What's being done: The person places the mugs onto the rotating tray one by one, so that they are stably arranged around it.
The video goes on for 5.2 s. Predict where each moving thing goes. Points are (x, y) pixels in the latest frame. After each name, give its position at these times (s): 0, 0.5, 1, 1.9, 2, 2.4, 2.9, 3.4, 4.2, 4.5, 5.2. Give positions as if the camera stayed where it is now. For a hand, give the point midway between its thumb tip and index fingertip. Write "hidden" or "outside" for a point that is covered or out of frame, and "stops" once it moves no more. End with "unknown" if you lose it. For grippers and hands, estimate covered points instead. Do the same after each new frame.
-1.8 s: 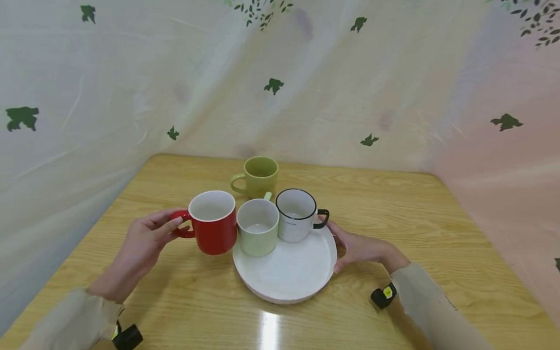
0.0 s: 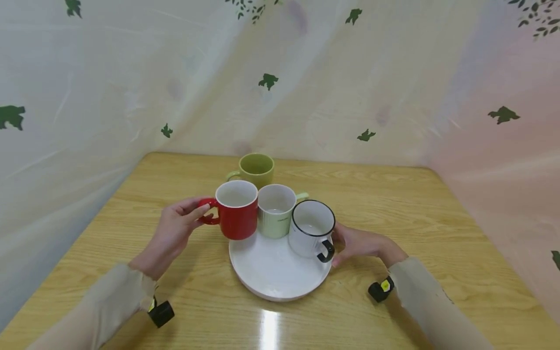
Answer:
red mug with white interior: (237, 209) (241, 221) (259, 234) (261, 242) (260, 242) (259, 241) (259, 242) (253, 239) (255, 240) (255, 239) (253, 235)
left hand: (212, 202) (221, 213) (237, 223) (242, 230) (242, 230) (243, 225) (243, 220) (244, 207) (252, 205) (252, 204) (251, 196)

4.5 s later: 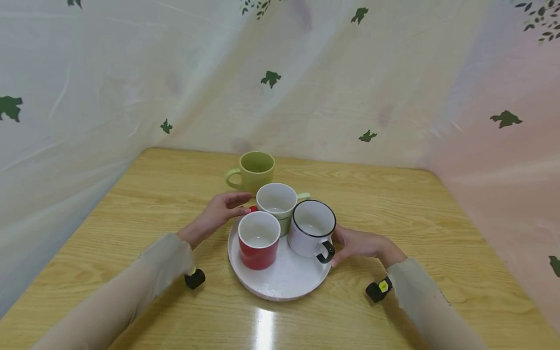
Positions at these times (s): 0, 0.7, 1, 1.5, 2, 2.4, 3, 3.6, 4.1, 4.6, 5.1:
left hand: (252, 203) (251, 194) (241, 182) (227, 170) (225, 170) (229, 171) (233, 171) (230, 171) (232, 171) stops
right hand: (323, 239) (323, 240) (322, 240) (322, 245) (321, 250) (320, 254) (322, 257) (323, 241) (322, 242) (322, 248) (323, 256)

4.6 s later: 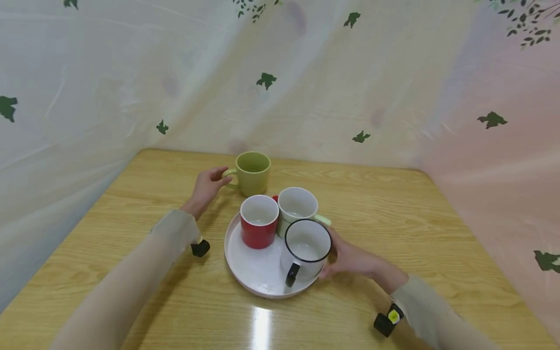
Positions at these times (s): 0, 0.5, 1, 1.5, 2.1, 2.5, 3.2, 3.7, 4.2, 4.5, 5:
olive green mug: (253, 173) (253, 173) (253, 173) (252, 174) (237, 180) (226, 187) (215, 191) (216, 205) (225, 225) (229, 229) (246, 240)
left hand: (231, 172) (232, 172) (232, 173) (230, 172) (215, 180) (201, 187) (188, 193) (186, 207) (194, 223) (198, 227) (216, 233)

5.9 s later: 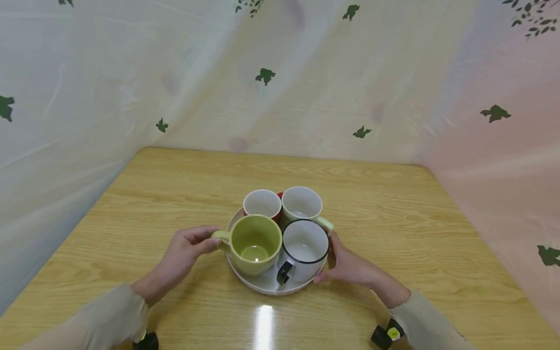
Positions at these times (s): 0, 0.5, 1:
left hand: (224, 236) (228, 232) (233, 223)

